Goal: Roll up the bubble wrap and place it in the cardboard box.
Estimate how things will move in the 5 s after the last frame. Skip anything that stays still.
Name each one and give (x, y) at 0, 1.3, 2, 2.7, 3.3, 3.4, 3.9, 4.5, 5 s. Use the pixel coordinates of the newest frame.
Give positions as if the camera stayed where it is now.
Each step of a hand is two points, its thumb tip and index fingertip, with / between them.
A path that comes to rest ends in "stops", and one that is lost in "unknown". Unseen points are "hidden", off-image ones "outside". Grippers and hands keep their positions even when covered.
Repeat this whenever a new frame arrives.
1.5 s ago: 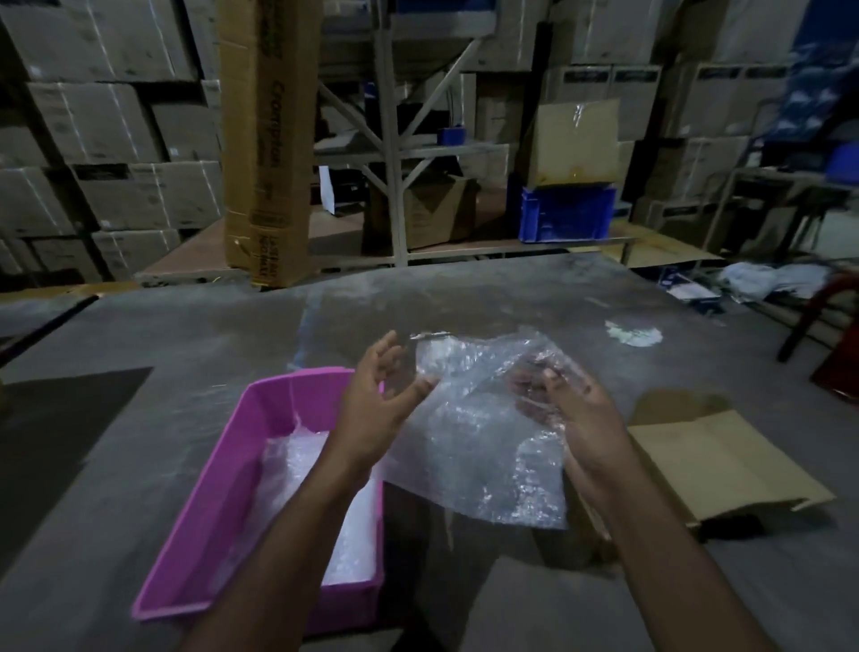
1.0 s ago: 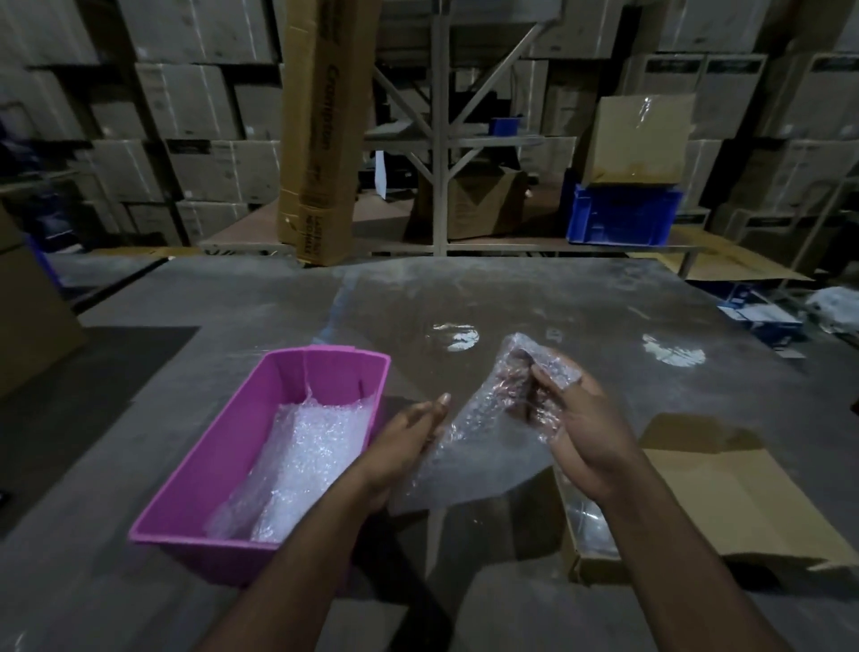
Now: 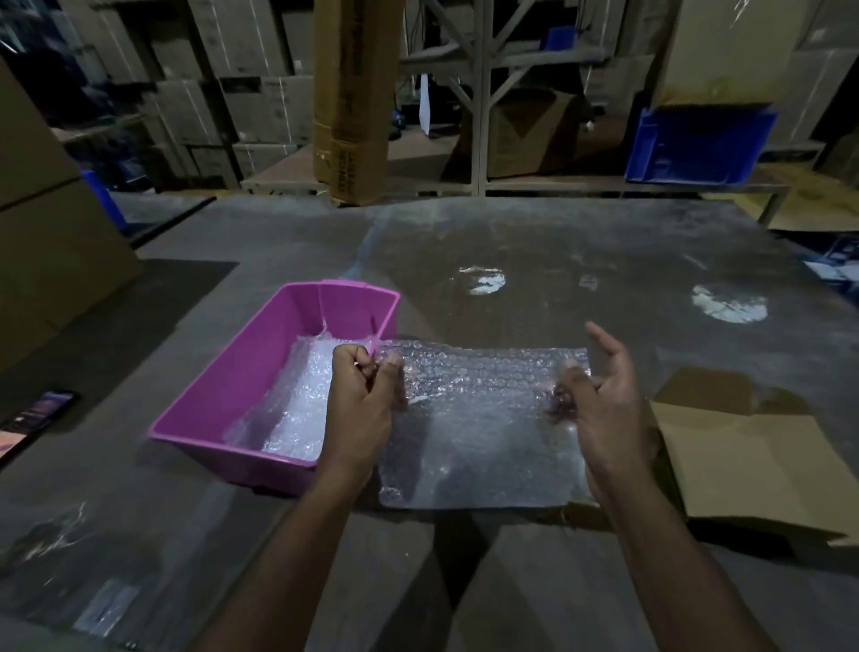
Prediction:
small-bubble wrap sheet: (481, 423) (454, 432) (452, 423) (445, 423) (450, 417) (450, 420) (446, 414) (454, 411) (453, 402)
left hand: (392, 355)/(373, 367) (392, 367)/(414, 375) (405, 380)/(410, 369) (408, 389)/(403, 383) (406, 383)/(405, 374) (405, 389)/(400, 380) (393, 372)/(395, 370) (411, 384)/(412, 374) (392, 357)/(405, 337)
right hand: (564, 360)/(582, 325) (546, 394)/(527, 383) (533, 387)/(526, 361) (511, 392)/(503, 395) (498, 408)/(510, 366) (504, 407)/(511, 362) (507, 390)/(508, 384) (520, 382)/(508, 371) (529, 375)/(513, 379)

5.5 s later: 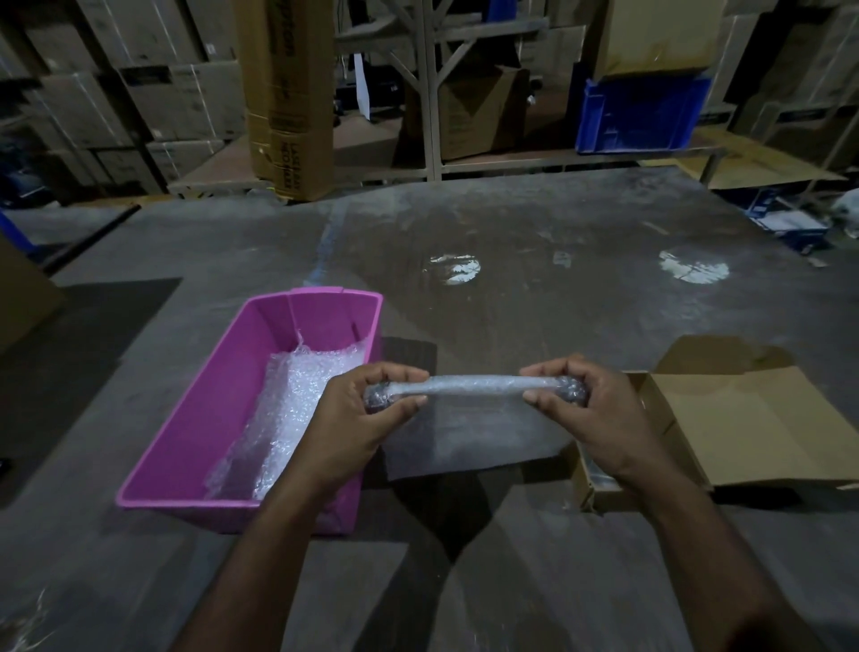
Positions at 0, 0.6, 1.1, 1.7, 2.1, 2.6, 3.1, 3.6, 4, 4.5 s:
small-bubble wrap sheet: (475, 410) (474, 407) (476, 406) (473, 415) (475, 412) (472, 412) (475, 404) (472, 411) (477, 396) (495, 406)
left hand: (423, 400)/(424, 379) (388, 371)/(403, 374) (417, 399)/(424, 382) (393, 367)/(413, 362) (432, 403)/(430, 379) (409, 376)/(414, 359) (438, 399)/(421, 388) (414, 378)/(426, 371) (442, 434)/(433, 399) (436, 391)/(429, 349)
right hand: (527, 395)/(525, 377) (540, 376)/(517, 369) (530, 394)/(521, 380) (541, 375)/(521, 367) (533, 389)/(530, 380) (540, 376)/(523, 364) (541, 378)/(524, 373) (525, 415)/(518, 378) (548, 382)/(535, 383) (555, 416)/(550, 383)

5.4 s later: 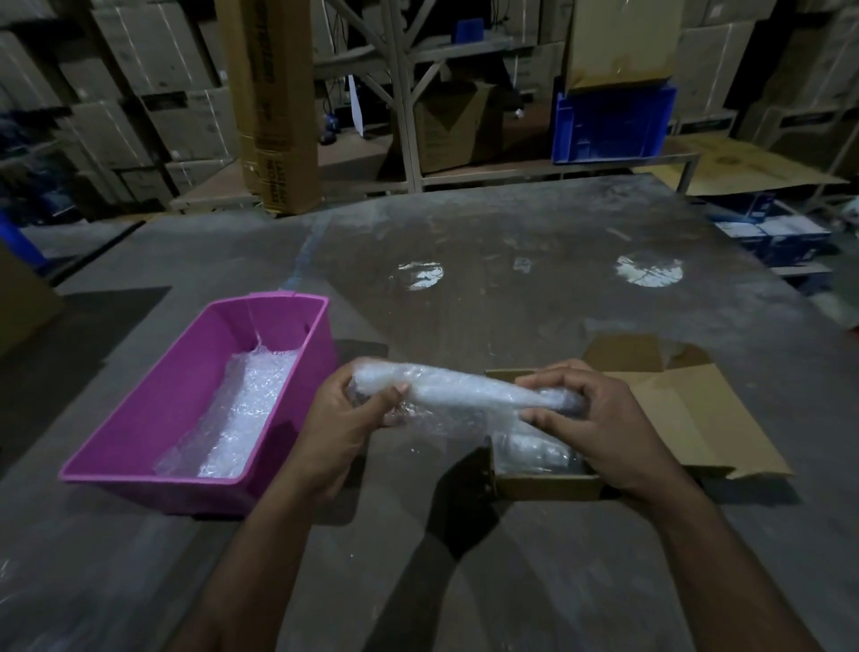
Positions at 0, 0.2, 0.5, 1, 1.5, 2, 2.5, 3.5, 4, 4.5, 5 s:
small-bubble wrap sheet: (466, 394) (476, 401) (496, 405) (534, 356) (540, 360) (537, 376) (532, 382) (538, 390) stops
left hand: (403, 388)/(401, 373) (411, 386)/(410, 350) (441, 406)/(438, 397) (484, 348)/(470, 351) (498, 359)/(484, 354) (505, 370)/(506, 361) (503, 378)/(509, 376) (509, 395)/(508, 383) (540, 411)/(538, 381) (543, 413)/(533, 392) (537, 408)/(530, 379)
right hand: (521, 418)/(518, 391) (544, 392)/(539, 405) (573, 383)/(548, 368) (582, 352)/(590, 351) (591, 355)/(580, 350) (578, 376)/(573, 366) (571, 385)/(553, 375) (581, 408)/(569, 400) (582, 407)/(569, 397) (585, 456)/(583, 445) (580, 433)/(569, 427)

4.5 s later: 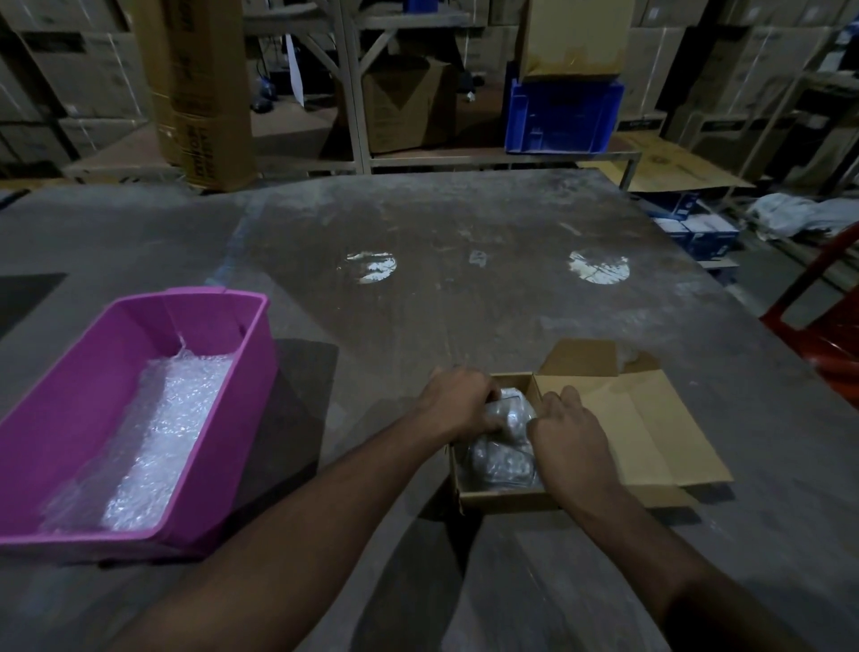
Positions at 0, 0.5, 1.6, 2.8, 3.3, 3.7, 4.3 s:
small-bubble wrap sheet: (509, 395) (505, 395) (478, 399) (478, 399) (478, 399) (478, 399) hidden
large-bubble wrap sheet: (153, 438) (153, 438) (153, 438) (122, 426) (24, 430) (117, 451) (324, 471)
left hand: (507, 421)/(495, 398) (501, 416)/(492, 385) (63, 477)/(63, 466) (82, 455)/(82, 407) (5, 380)/(13, 399) (72, 344)/(89, 380) (278, 436)/(289, 394)
right hand: (549, 464)/(547, 454) (545, 443)/(533, 436) (153, 448)/(125, 454) (152, 447)/(160, 452) (104, 389)/(95, 393) (248, 364)/(213, 350) (407, 430)/(410, 418)

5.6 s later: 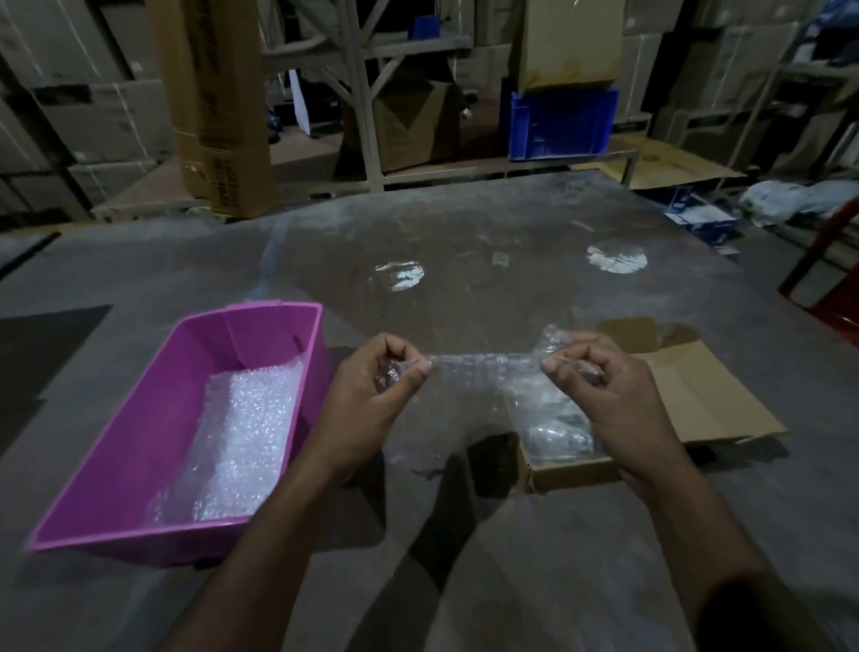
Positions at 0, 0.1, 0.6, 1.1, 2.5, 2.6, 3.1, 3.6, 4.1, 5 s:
large-bubble wrap sheet: (476, 403) (480, 402) (478, 414) (479, 407) (471, 392) (474, 391) (475, 391) (472, 395) (477, 391) (532, 374)
left hand: (428, 366)/(422, 370) (428, 363)/(422, 368) (407, 360)/(406, 356) (441, 389)/(438, 366) (428, 378)/(429, 377) (424, 371)/(430, 365) (444, 397)/(442, 376) (426, 376)/(427, 367) (443, 399)/(443, 382) (478, 374)/(473, 371)
right hand: (546, 361)/(545, 371) (547, 358)/(549, 371) (558, 360)/(560, 335) (529, 399)/(535, 373) (537, 372)/(532, 379) (539, 371)/(528, 361) (522, 399)/(521, 374) (533, 379)/(520, 367) (517, 397)/(515, 377) (578, 364)/(576, 361)

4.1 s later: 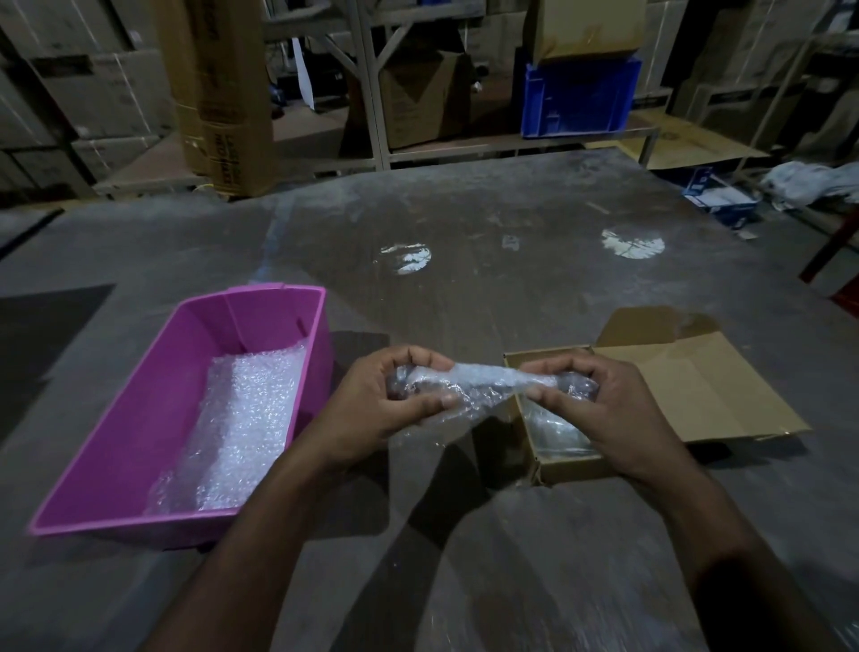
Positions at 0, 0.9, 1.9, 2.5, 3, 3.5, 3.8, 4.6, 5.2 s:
large-bubble wrap sheet: (486, 384) (548, 368) (526, 367) (565, 378) (574, 382) (562, 402) (559, 408) (558, 406) (538, 419)
left hand: (450, 392)/(450, 374) (487, 365)/(482, 362) (512, 362)/(529, 350) (549, 370)/(546, 349) (554, 383)/(550, 376) (539, 391)/(546, 389) (531, 396)/(539, 398) (529, 396)/(522, 402) (313, 374)/(319, 368)
right hand: (528, 391)/(526, 370) (593, 358)/(591, 354) (512, 387)/(527, 390) (569, 396)/(571, 373) (590, 384)/(588, 374) (580, 405)/(572, 404) (581, 418)/(562, 413) (589, 415)/(562, 398) (368, 391)/(338, 393)

